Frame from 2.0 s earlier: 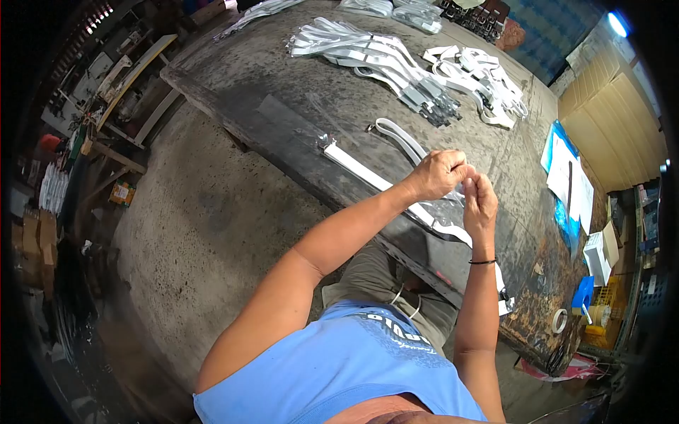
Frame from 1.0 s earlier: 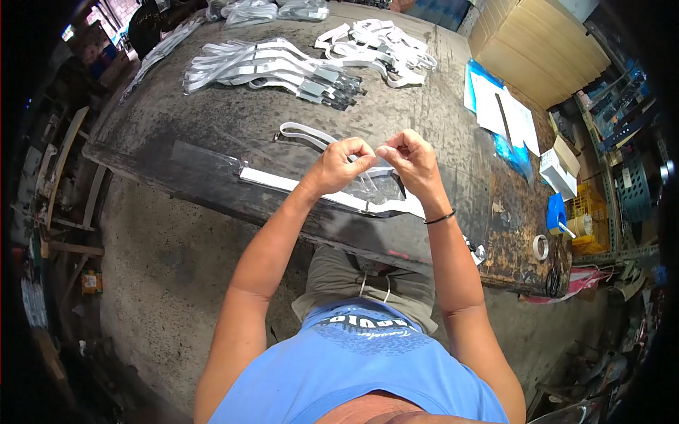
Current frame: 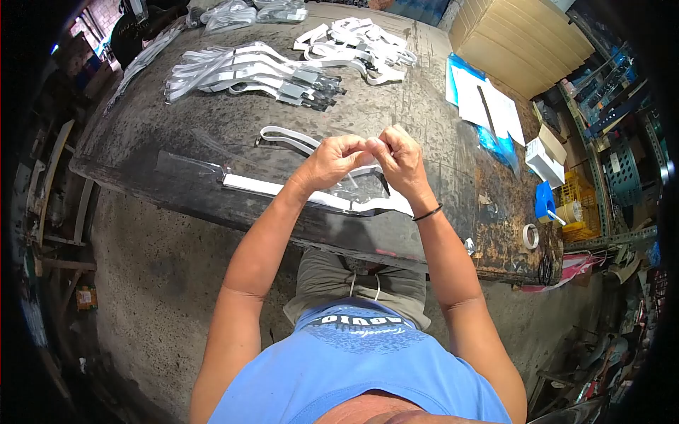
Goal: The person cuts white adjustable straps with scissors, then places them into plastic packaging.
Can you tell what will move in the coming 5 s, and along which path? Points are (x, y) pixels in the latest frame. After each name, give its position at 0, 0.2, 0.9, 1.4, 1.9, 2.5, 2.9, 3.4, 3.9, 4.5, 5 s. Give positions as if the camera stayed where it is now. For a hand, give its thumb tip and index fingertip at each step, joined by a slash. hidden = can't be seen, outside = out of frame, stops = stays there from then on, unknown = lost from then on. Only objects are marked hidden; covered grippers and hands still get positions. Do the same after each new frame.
white Y-shaped adjustable strap: (395, 202) (395, 202) (395, 202) (395, 202) (395, 202) (395, 202) (395, 202) (395, 202) (395, 202) (405, 173) (397, 188)
clear plastic sleeve: (361, 184) (362, 183) (361, 187) (365, 189) (362, 188) (376, 188) (377, 189) (360, 186) (201, 128) (221, 104) (291, 140)
left hand: (373, 154)/(369, 158) (372, 154)/(366, 160) (372, 152)/(365, 159) (375, 154)/(367, 158) (370, 153)/(366, 161) (380, 168)/(376, 170) (386, 170)/(385, 167) (373, 158)/(377, 156) (159, 86)/(164, 81) (203, 99)/(205, 94) (287, 112)/(288, 116)
right hand: (369, 143)/(381, 149) (377, 142)/(375, 150) (369, 163)/(373, 161) (377, 164)/(379, 163) (374, 167)/(379, 163) (386, 164)/(391, 156) (390, 164)/(398, 165) (372, 146)/(380, 148) (292, 116)/(288, 101) (271, 108)/(277, 109) (309, 112)/(313, 103)

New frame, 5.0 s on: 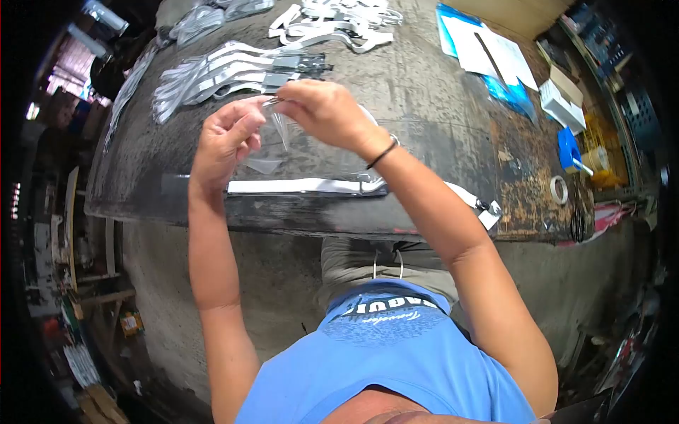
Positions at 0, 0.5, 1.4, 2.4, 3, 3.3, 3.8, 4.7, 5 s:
white Y-shaped adjustable strap: (380, 185) (487, 219) (434, 201) (385, 232) (401, 234) (397, 231) (398, 213) (407, 178) (413, 162)
clear plastic sleeve: (269, 142) (254, 159) (213, 134) (238, 155) (246, 158) (253, 153) (258, 154) (296, 118) (260, 63)
left hand: (256, 115)/(261, 118) (256, 114)/(261, 120) (239, 76)/(235, 81) (264, 99)/(258, 109) (284, 108)/(274, 111) (292, 111)/(291, 110) (302, 117)/(300, 117) (277, 152)/(273, 138) (205, 66)/(191, 55)
right hand: (283, 107)/(285, 96) (266, 128)/(262, 110) (358, 119)/(364, 117) (312, 94)/(307, 81) (314, 99)/(309, 86) (302, 98)/(310, 88) (322, 111)/(328, 101) (365, 84)/(367, 89) (391, 66)/(389, 72)

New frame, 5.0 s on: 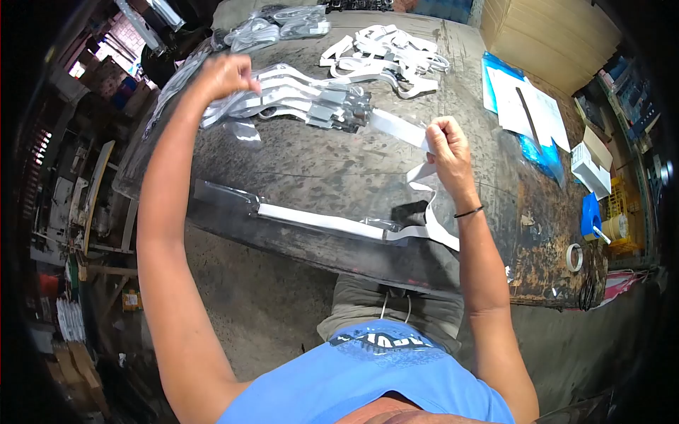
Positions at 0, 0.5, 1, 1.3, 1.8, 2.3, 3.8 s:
white Y-shaped adjustable strap: (433, 230) (432, 226) (434, 231) (432, 234) (435, 238) (438, 242) (442, 241)
clear plastic sleeve: (308, 101) (377, 112) (362, 89) (364, 107) (365, 121) (375, 129) (391, 141)
left hand: (255, 90)/(242, 75) (377, 119)/(396, 135) (371, 92)/(375, 89) (378, 106)/(382, 106) (382, 126)/(383, 125) (398, 144)/(398, 144) (424, 169)/(423, 170)
right hand: (430, 126)/(428, 131) (420, 108)/(416, 113) (396, 143)/(398, 139) (391, 136)/(394, 132) (399, 157)/(402, 162) (409, 167)/(411, 174) (434, 197)/(438, 189)

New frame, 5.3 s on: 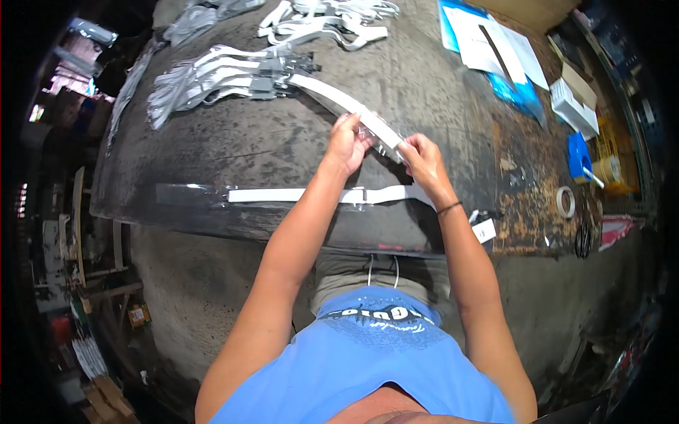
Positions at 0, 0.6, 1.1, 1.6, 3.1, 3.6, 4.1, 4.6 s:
white Y-shaped adjustable strap: (414, 189) (424, 183) (419, 176) (421, 167) (413, 185) (422, 177) (425, 178) (409, 178)
clear plastic sleeve: (337, 100) (356, 74) (365, 82) (371, 96) stops
clear plastic sleeve: (263, 195) (263, 195) (263, 195) (266, 193) (280, 197) (291, 191) (286, 195) (293, 195)
left hand: (358, 111)/(364, 109) (309, 8)/(305, 9) (315, 29)/(303, 24) (341, 182)/(329, 180) (366, 181)/(351, 179) (369, 169)/(353, 170) (371, 173)/(354, 174) (377, 172)/(362, 169)
right hand: (401, 145)/(403, 150) (413, 144)/(413, 146) (410, 130)/(414, 133) (403, 190)/(403, 176) (417, 184)/(417, 175) (406, 239)/(415, 208) (379, 246)/(370, 232) (417, 183)/(414, 170)

